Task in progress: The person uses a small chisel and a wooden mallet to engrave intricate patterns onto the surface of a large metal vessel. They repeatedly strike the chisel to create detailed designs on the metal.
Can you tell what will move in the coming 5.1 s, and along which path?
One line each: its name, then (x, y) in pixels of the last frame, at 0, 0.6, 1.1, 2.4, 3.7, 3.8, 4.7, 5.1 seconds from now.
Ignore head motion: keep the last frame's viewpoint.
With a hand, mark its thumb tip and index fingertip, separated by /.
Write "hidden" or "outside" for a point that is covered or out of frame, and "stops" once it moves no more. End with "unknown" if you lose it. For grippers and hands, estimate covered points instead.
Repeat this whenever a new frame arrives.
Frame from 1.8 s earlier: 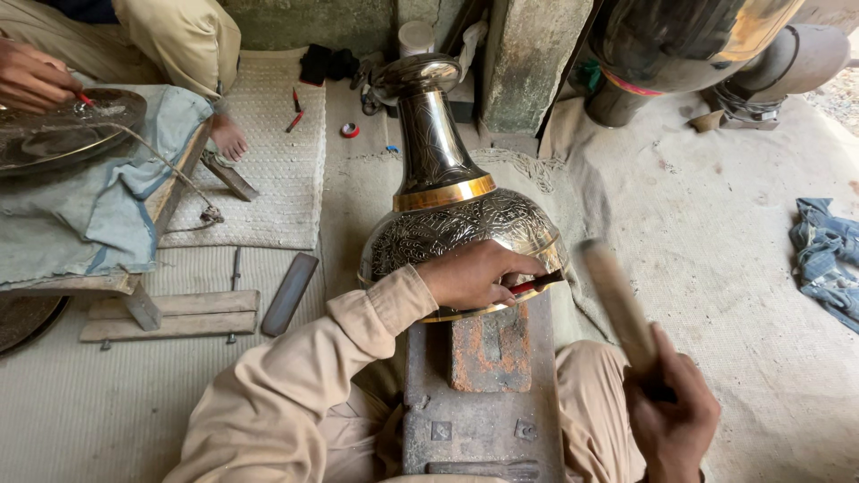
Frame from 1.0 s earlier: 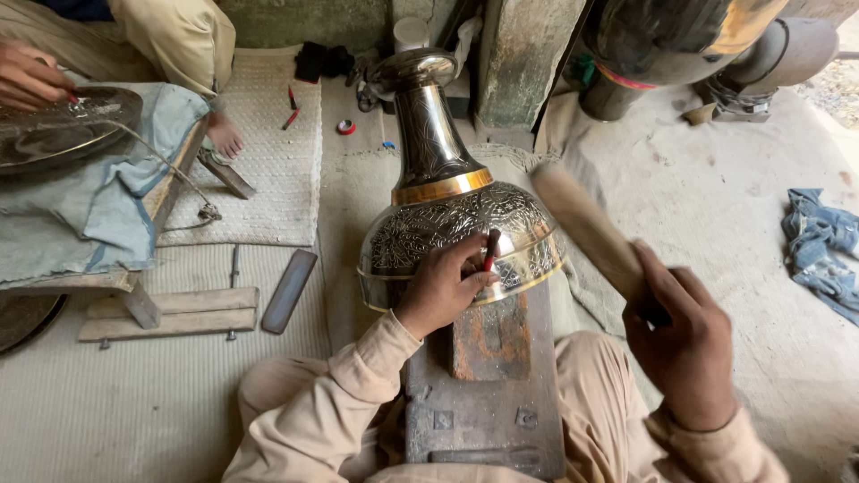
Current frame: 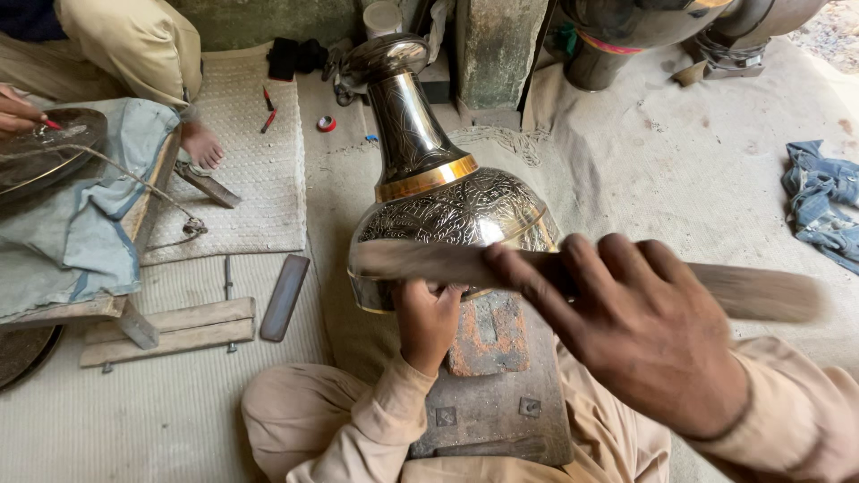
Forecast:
small chisel with red grip: (469, 263) (503, 246) (531, 257) (499, 241) (463, 266) (461, 268) (531, 258) (545, 266)
flat wooden mallet stick: (591, 278) (643, 265) (643, 331) (622, 260) (622, 271) (618, 266) (643, 330) (639, 338)
left hand: (465, 274)/(456, 270) (504, 268)/(504, 252) (517, 285)/(547, 248) (500, 265)/(509, 236) (473, 272)/(460, 264) (479, 270)/(465, 264) (520, 280)/(542, 250) (522, 290)/(559, 264)
right hand: (559, 286)/(505, 249) (662, 289)/(648, 252) (618, 377)/(655, 332) (614, 307)/(634, 257) (584, 280)/(528, 235) (586, 273)/(537, 228) (655, 354)/(663, 320) (613, 380)/(651, 341)

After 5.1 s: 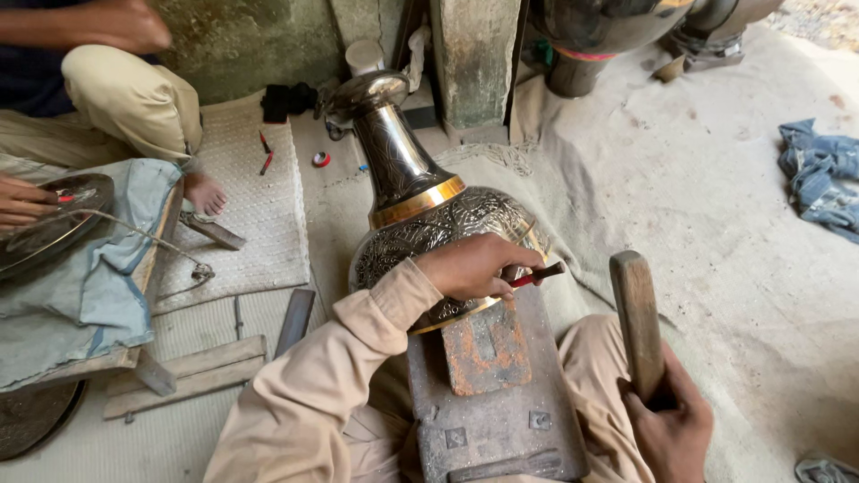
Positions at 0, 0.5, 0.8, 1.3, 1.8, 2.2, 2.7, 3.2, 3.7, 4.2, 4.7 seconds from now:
small chisel with red grip: (534, 276) (539, 290) (499, 252) (474, 258) (463, 282) (482, 259) (540, 280) (524, 273) (526, 281) stops
flat wooden mallet stick: (642, 338) (648, 356) (621, 331) (631, 259) (587, 272) (652, 265) (634, 332) (608, 325) (615, 334) (634, 338) (614, 331)
left hand: (515, 302)/(547, 272) (513, 312)/(541, 292) (502, 283)/(509, 243) (492, 274)/(478, 257) (481, 281)/(462, 275) (493, 275)/(483, 261) (521, 307)/(545, 288) (507, 297)/(534, 258) (506, 306)/(544, 272) (505, 306)/(532, 284) (505, 304)/(544, 272)
right hand: (620, 384)/(654, 340) (621, 386)/(657, 341) (614, 382)/(643, 332) (619, 251)/(590, 210) (590, 284)/(532, 237) (649, 264)/(609, 227) (634, 374)/(665, 330) (597, 371)/(628, 320) (606, 371)/(640, 328) (616, 367)/(647, 330) (598, 373)/(634, 327)

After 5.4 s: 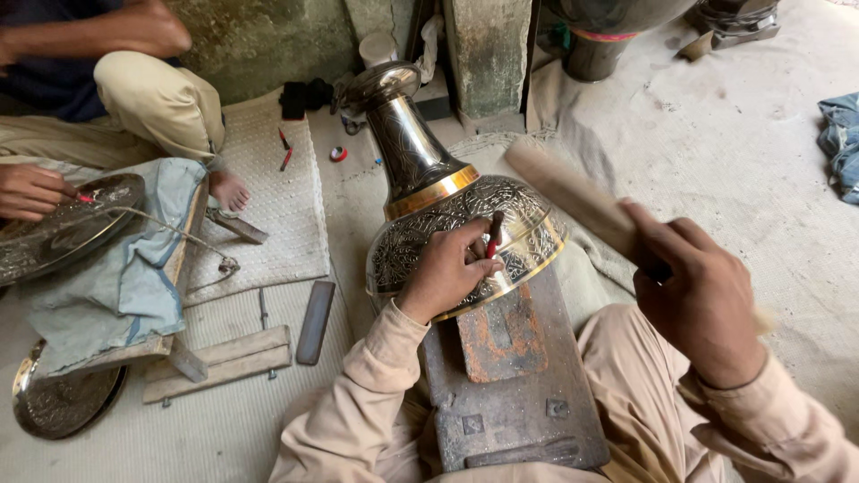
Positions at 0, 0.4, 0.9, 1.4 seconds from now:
small chisel with red grip: (493, 239) (457, 259) (458, 278) (476, 245)
flat wooden mallet stick: (628, 233) (609, 237) (614, 255) (634, 231)
left hand: (505, 262)/(499, 237) (480, 264)/(462, 256) (476, 273)/(459, 269) (495, 262)/(480, 253)
right hand: (645, 255)/(625, 208) (607, 246)/(554, 202) (564, 260)/(507, 230) (628, 233)/(586, 195)

